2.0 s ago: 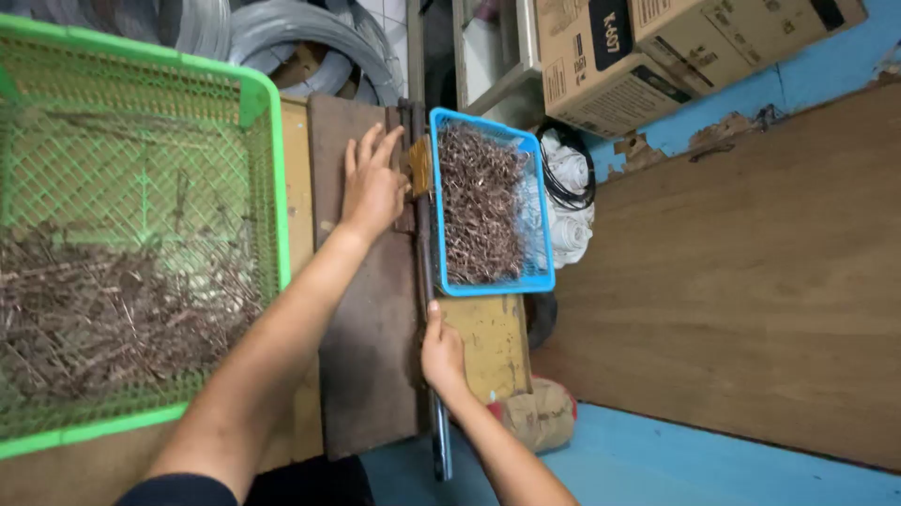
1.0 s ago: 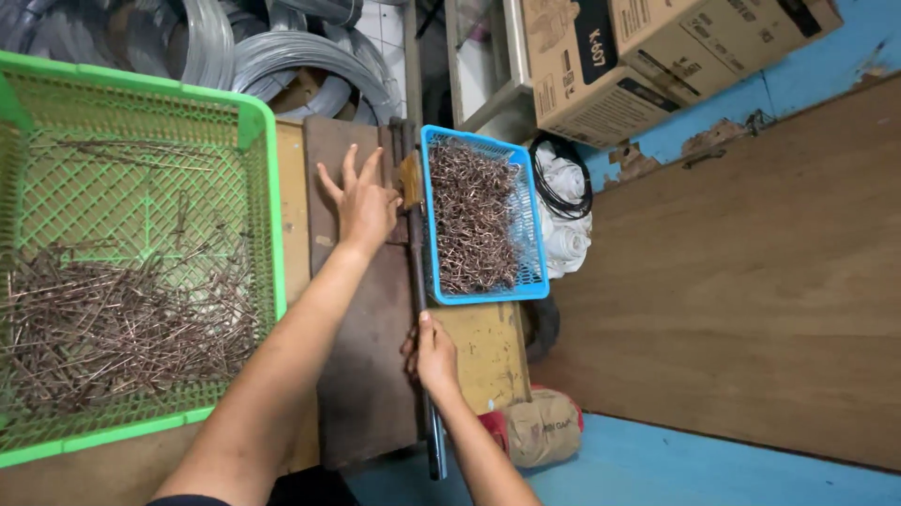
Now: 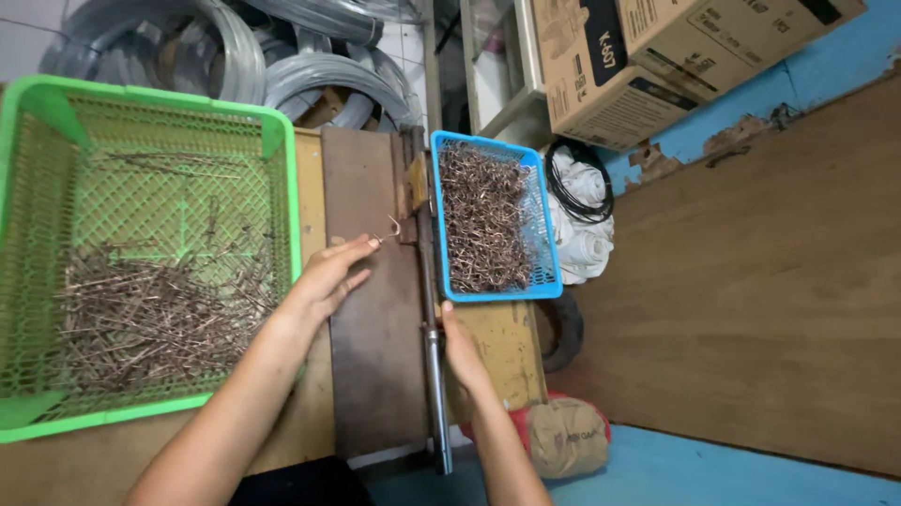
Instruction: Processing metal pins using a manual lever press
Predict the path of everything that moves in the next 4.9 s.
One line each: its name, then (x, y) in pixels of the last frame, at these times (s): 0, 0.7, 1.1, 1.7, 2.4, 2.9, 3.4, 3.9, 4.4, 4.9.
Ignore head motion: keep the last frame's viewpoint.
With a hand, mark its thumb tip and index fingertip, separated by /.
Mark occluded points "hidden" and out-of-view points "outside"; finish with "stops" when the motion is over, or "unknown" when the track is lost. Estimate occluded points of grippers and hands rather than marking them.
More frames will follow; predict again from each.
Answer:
steel press lever: (431, 329) (432, 335) (432, 335) (432, 335) (432, 335) (432, 335) (432, 335) (432, 335) (472, 313) (465, 321)
copper-colored wire pin: (390, 233) (478, 251) hidden hidden hidden hidden hidden hidden hidden hidden
copper-colored wire pin: hidden hidden hidden hidden hidden (265, 255) (347, 275) (398, 226) (398, 199) (398, 198)
left hand: (377, 243)/(371, 240) (470, 252)/(470, 244) (446, 258)/(449, 241) (214, 299)/(202, 274) (200, 298)/(196, 289) (196, 266)/(194, 250) (330, 282)/(329, 266) (384, 232)/(382, 223) (380, 202)/(376, 194) (380, 201)/(375, 195)
right hand: (440, 300)/(428, 320) (487, 256)/(492, 259) (513, 239)/(518, 245) (251, 290)/(253, 280) (236, 251)/(231, 241) (280, 257)/(283, 250) (361, 277)/(361, 268) (443, 315)/(437, 323) (478, 283)/(461, 305) (483, 298)/(464, 308)

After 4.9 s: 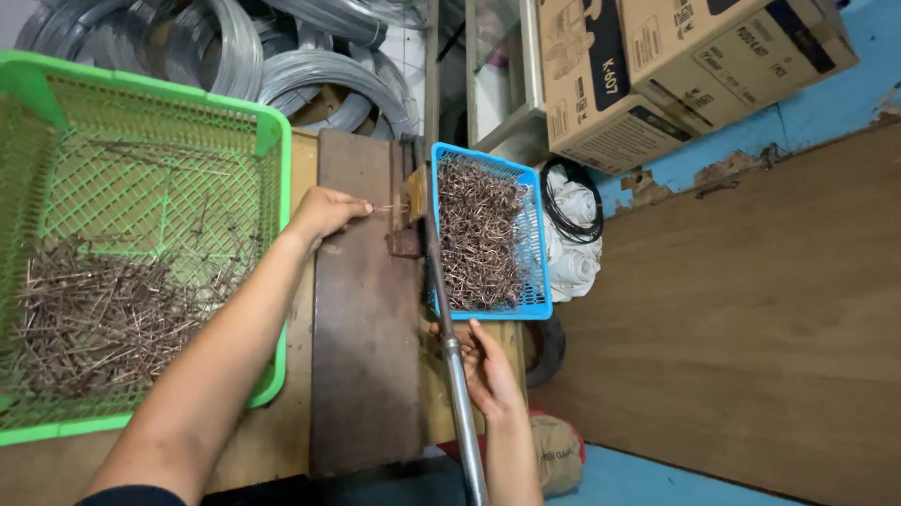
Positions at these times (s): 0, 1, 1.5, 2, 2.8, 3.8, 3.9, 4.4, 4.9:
steel press lever: (450, 343) (437, 351) (429, 348) (420, 354) (421, 337) (426, 355) (441, 352) (459, 333) (415, 355)
copper-colored wire pin: (389, 208) (408, 219) (407, 218) (409, 220) hidden (406, 226) (406, 231) (414, 238) (380, 235)
left hand: (370, 210)/(365, 203) (403, 220)/(397, 210) (397, 218)/(396, 210) (402, 217)/(402, 212) (402, 219)/(405, 215) (398, 227)/(399, 220) (396, 232)/(398, 224) (405, 238)/(406, 231) (361, 250)/(358, 253)
right hand: (471, 320)/(450, 329) (444, 332)/(445, 345) (422, 338)/(435, 345) (428, 331)/(398, 357) (420, 328)/(410, 356) (449, 328)/(416, 350) (472, 324)/(441, 341) (500, 296)/(446, 325) (428, 329)/(419, 341)

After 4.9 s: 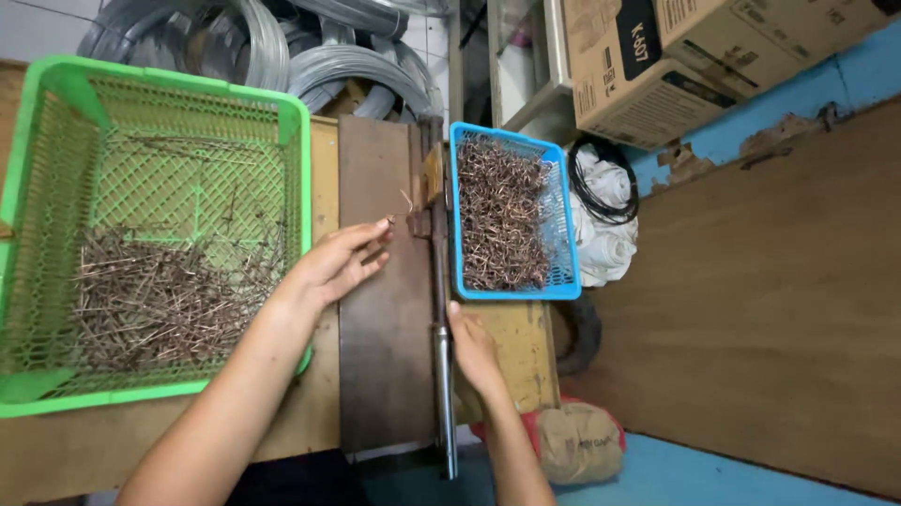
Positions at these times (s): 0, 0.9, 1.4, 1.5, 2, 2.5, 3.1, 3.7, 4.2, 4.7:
copper-colored wire pin: hidden hidden hidden hidden hidden hidden (223, 255) (211, 269) (217, 251) (366, 222)
left hand: (385, 224)/(383, 228) (538, 237)/(541, 229) (415, 249)/(416, 245) (329, 253)/(331, 248) (189, 268)/(188, 255) (183, 271)/(184, 262) (181, 270)/(180, 253) (186, 279)/(194, 270) (186, 260)/(188, 248) (339, 227)/(341, 221)
right hand: (453, 304)/(446, 317) (571, 251)/(576, 256) (469, 232)/(471, 230) (400, 233)/(401, 229) (224, 249)/(230, 238) (213, 247)/(216, 241) (258, 237)/(264, 245) (229, 268)/(230, 244) (268, 265)/(283, 234) (452, 328)/(457, 328)

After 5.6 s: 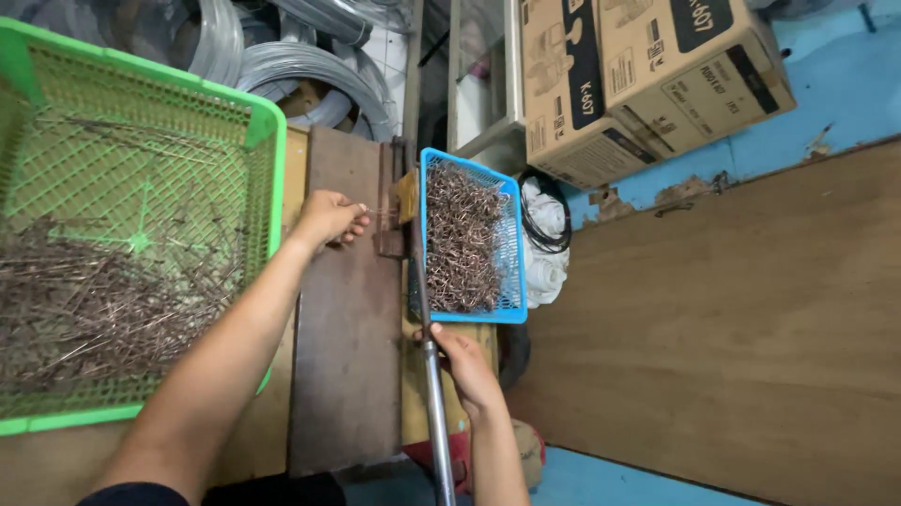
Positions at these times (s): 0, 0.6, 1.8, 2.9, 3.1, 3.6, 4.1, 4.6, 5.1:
steel press lever: (429, 344) (415, 348) (409, 341) (422, 353) (448, 337) (402, 352) stops
copper-colored wire pin: (381, 214) (402, 218) hidden (401, 227) (404, 235) (367, 243) (455, 313) hidden hidden
left hand: (364, 210)/(357, 211) (391, 214)/(386, 214) (395, 218)/(391, 215) (394, 224)/(391, 223) (393, 232)/(391, 228) (356, 257)/(355, 258) (447, 310)/(447, 306) (443, 294)/(447, 289) (142, 290)/(144, 278)
right hand: (431, 325)/(421, 338) (413, 328)/(406, 333) (412, 325)/(394, 360) (447, 321)/(409, 346) (489, 307)/(429, 332) (399, 331)/(403, 345) (463, 317)/(466, 314) (492, 284)/(493, 286) (222, 280)/(220, 271)

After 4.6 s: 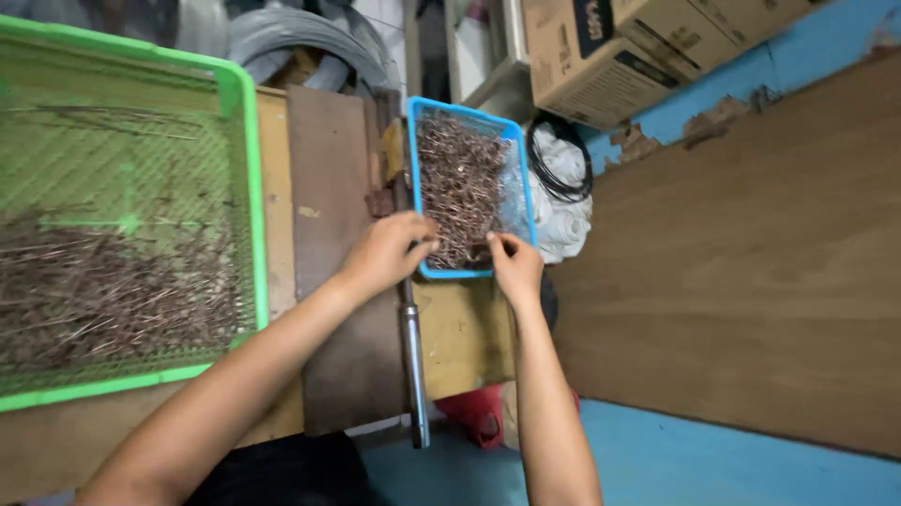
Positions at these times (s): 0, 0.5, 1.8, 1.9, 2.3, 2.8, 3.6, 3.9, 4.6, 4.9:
copper-colored wire pin: hidden hidden hidden hidden hidden hidden (155, 224) (199, 228) (307, 191) (341, 179)
left hand: (434, 247)/(437, 242) (130, 267)/(131, 256) (91, 228)/(82, 213) (77, 221)/(78, 215) (97, 231)/(102, 225) (96, 246)/(100, 239) (103, 232)/(115, 220) (164, 236)/(167, 221) (279, 196)/(277, 184) (321, 184)/(323, 173)
right hand: (490, 235)/(493, 237) (203, 251)/(200, 242) (118, 227)/(130, 208) (99, 241)/(105, 217) (152, 223)/(161, 213) (135, 231)/(155, 226) (183, 220)/(185, 218) (223, 223)/(230, 230) (414, 281)/(420, 279) (411, 272)/(397, 294)

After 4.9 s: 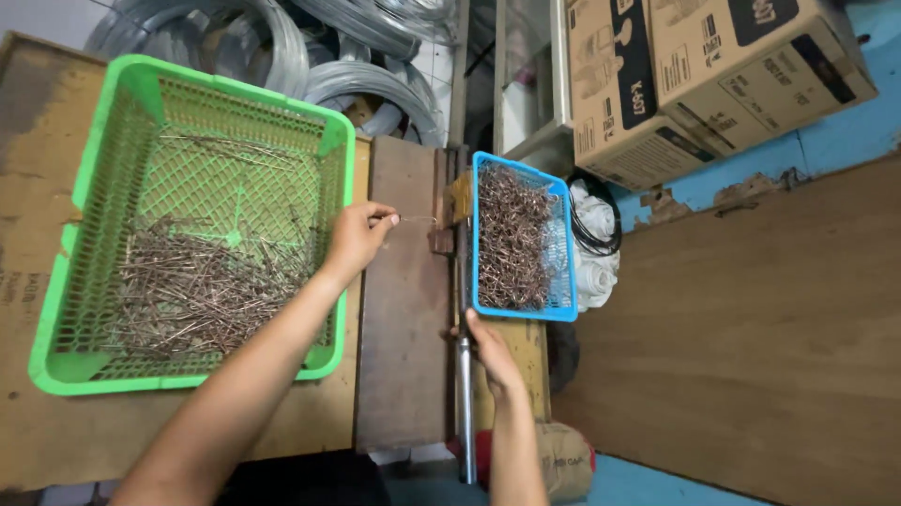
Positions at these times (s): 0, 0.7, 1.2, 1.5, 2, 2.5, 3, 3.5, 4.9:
steel press lever: (463, 340) (493, 332) (463, 342) (464, 341) (461, 334) (460, 330) (461, 345) (491, 334) (468, 348)
copper-colored wire pin: (415, 219) (442, 215) (448, 216) (449, 217) (450, 217) (450, 218) (451, 218) (436, 238) hidden
left hand: (398, 222)/(400, 213) (431, 213)/(430, 209) (443, 214)/(441, 210) (445, 216)/(443, 210) (449, 217)/(450, 213) (448, 210)/(451, 208) (444, 218)/(444, 214) (424, 242)/(419, 237) (418, 278)/(426, 274)
right hand: (468, 309)/(451, 328) (510, 304)/(475, 325) (467, 319)/(451, 333) (468, 324)/(439, 346) (462, 321)/(447, 358) (462, 324)/(447, 353) (480, 324)/(454, 337) (537, 308)/(490, 326) (517, 278)/(521, 278)

